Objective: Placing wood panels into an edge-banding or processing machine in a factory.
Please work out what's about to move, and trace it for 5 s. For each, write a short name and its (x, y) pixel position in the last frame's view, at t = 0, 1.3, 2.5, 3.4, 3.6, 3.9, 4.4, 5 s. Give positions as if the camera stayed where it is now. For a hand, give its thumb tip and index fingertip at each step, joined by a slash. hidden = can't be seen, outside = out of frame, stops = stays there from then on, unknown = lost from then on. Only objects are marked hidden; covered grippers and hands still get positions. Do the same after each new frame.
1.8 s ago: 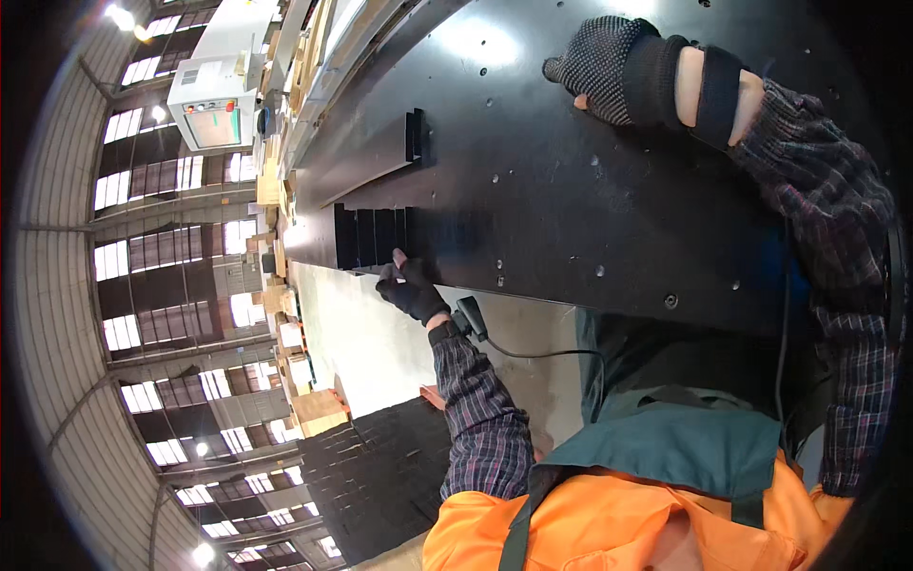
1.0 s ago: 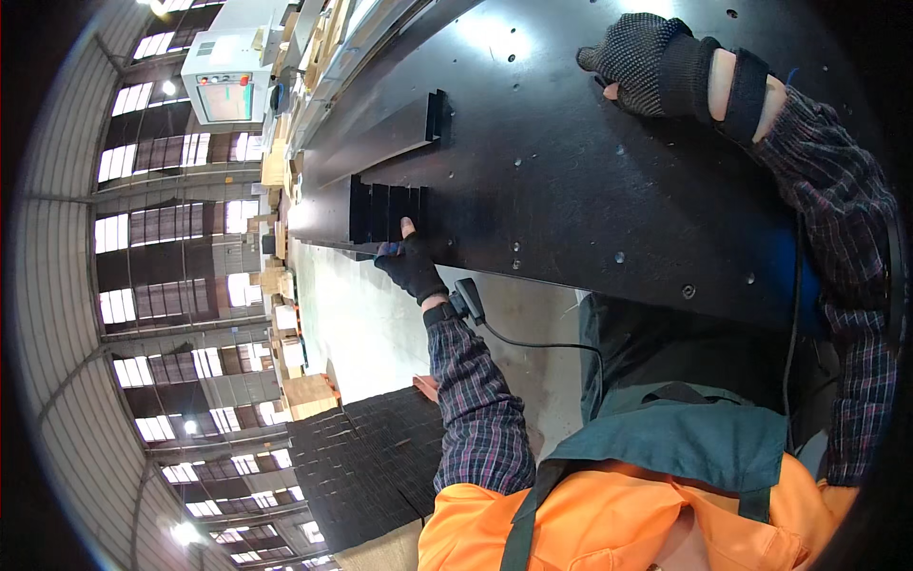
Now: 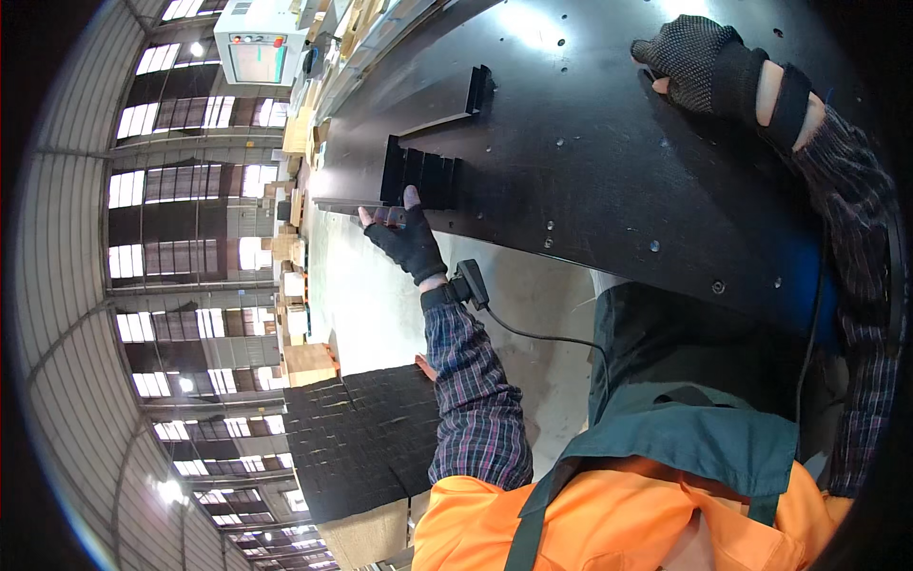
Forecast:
left hand: (406, 192)/(363, 209) (401, 182)/(350, 202) (692, 52)/(656, 9) (610, 93)/(597, 70) (498, 195)/(476, 186) (431, 193)/(404, 214) (421, 192)/(410, 222) (444, 196)/(412, 221)
right hand: (655, 74)/(648, 51) (383, 194)/(380, 143) outside/(651, 10) outside/(636, 8) (650, 13)/(637, 9) (641, 9)/(643, 24) (631, 12)/(631, 22) (630, 13)/(628, 20)

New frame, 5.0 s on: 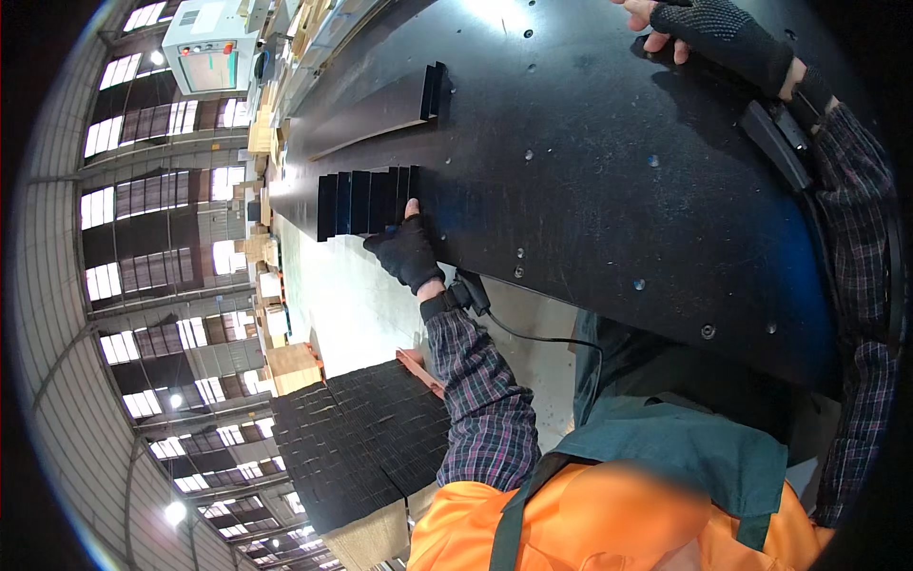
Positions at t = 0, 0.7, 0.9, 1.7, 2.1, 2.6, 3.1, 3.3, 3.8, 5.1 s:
left hand: (416, 201)/(384, 228) (394, 198)/(391, 226) (384, 203)/(387, 227) (375, 204)/(392, 216) (380, 208)/(379, 223) (353, 210)/(342, 222) (354, 213)/(338, 220) (351, 207)/(323, 212) (352, 196)/(325, 203) (605, 92)/(589, 60)
right hand: (631, 2)/(626, 9) (645, 7)/(638, 7) (641, 7)/(633, 3) (644, 3)/outside (645, 7)/(630, 1) (648, 3)/outside (651, 5)/outside (656, 3)/outside (656, 2)/outside outside

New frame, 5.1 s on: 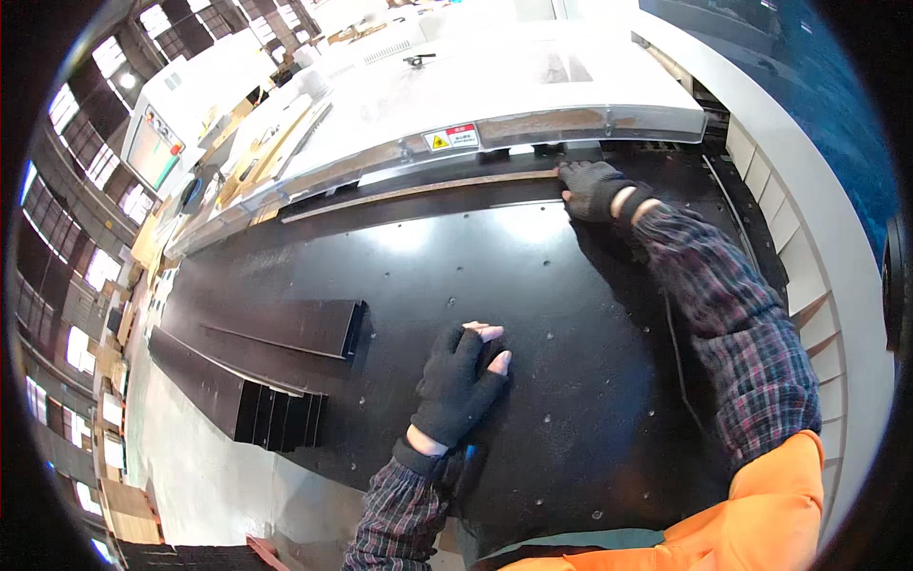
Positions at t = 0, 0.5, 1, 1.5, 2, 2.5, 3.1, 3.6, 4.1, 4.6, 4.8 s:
long black laminated wood panel: (435, 181) (438, 250) (433, 354) (165, 358) (207, 381) (220, 366) stops
long black laminated wood panel: (285, 323) (285, 323) (285, 323) (285, 323) (285, 323) (289, 316) (393, 283) (439, 259) (486, 245) (549, 186) (544, 171)
left hand: (502, 357)/(494, 331) (476, 333)/(457, 309) (502, 357)/(472, 353) (306, 503)/(239, 487) (376, 529)/(341, 518) (383, 515)/(350, 491) (478, 383)/(462, 333) (531, 298)/(513, 255) (476, 292)/(462, 257) (465, 247)/(455, 222) (469, 234)/(460, 212)
right hand: (565, 197)/(564, 178) (561, 298)/(567, 234) (610, 489)/(636, 391) (261, 440)/(255, 347) (220, 401)/(228, 330) (345, 344)/(354, 288) (587, 288)/(564, 209) (671, 250)/(666, 235) (542, 259)/(550, 243) (604, 188)/(610, 178) (624, 171)/(629, 162)

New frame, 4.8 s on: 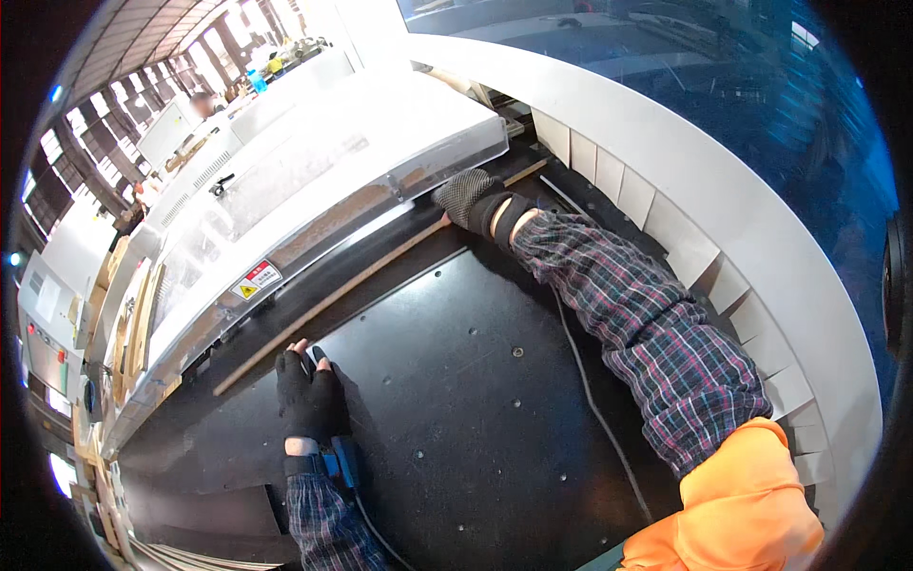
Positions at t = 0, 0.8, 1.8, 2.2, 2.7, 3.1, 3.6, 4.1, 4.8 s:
long black laminated wood panel: (364, 264) (339, 273) (339, 255) (345, 239) (341, 251) (465, 198) stops
left hand: (322, 364)/(305, 344) (359, 307)/(345, 286) (452, 431)/(435, 400) (459, 416)/(442, 387) (452, 421)/(435, 394) (442, 433)/(428, 406) unknown
right hand: (451, 216)/(453, 202) (373, 248)/(374, 243) (391, 219)/(383, 209) (398, 206)/(388, 196) (395, 225)/(384, 208) (272, 521)/(224, 461) outside outside (390, 468)/(376, 429)

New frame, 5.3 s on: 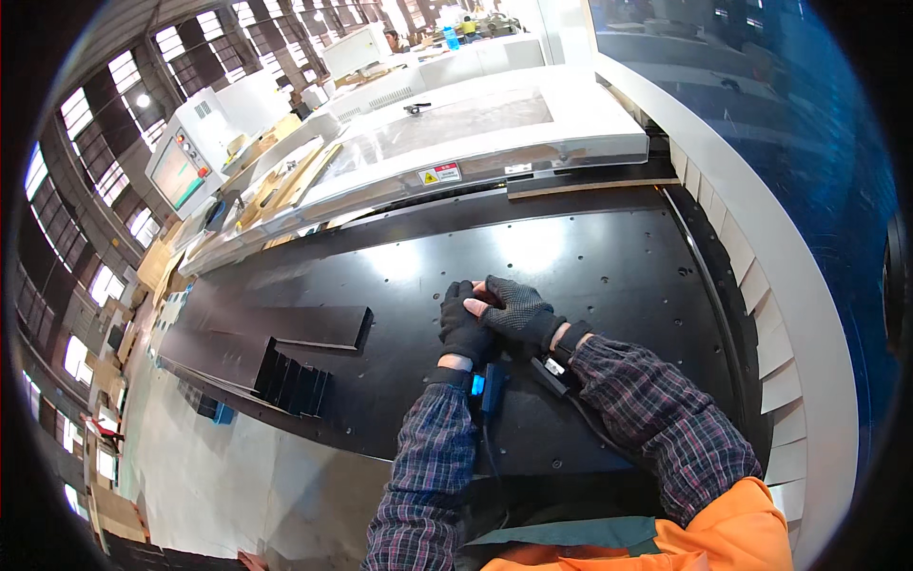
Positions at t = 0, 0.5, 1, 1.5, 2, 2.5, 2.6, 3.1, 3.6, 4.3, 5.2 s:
right hand: (470, 304)/(478, 292) (485, 296)/(486, 292) (487, 294)/(486, 292) (489, 294)/(489, 291) (485, 298)/(487, 293) (473, 304)/(476, 294) (471, 305)/(474, 294) (474, 306)/(476, 292) (475, 306)/(474, 294) (472, 304)/(475, 295) (484, 298)/(485, 294)

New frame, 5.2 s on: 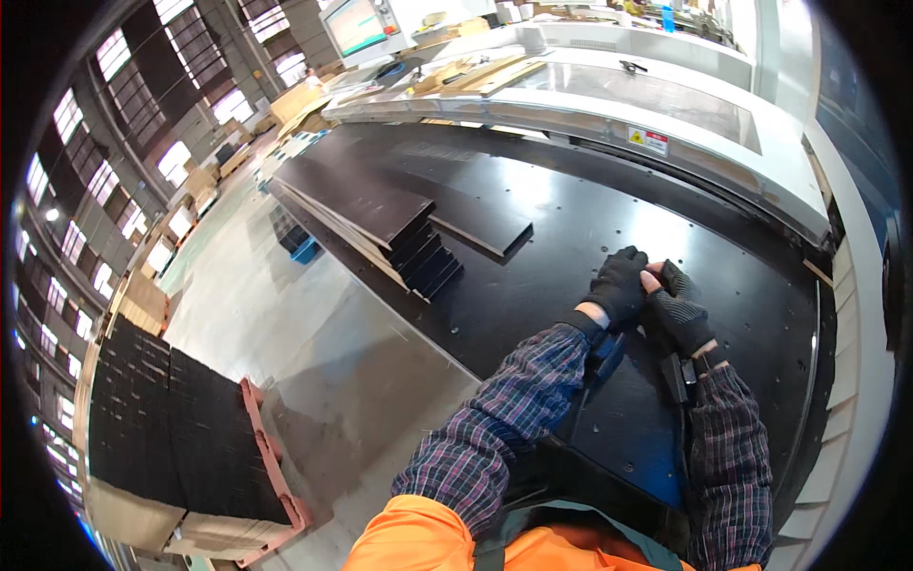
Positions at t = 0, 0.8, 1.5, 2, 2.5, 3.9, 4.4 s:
left hand: (652, 285)/(644, 267) (654, 285)/(646, 266) (634, 291)/(634, 267) stops

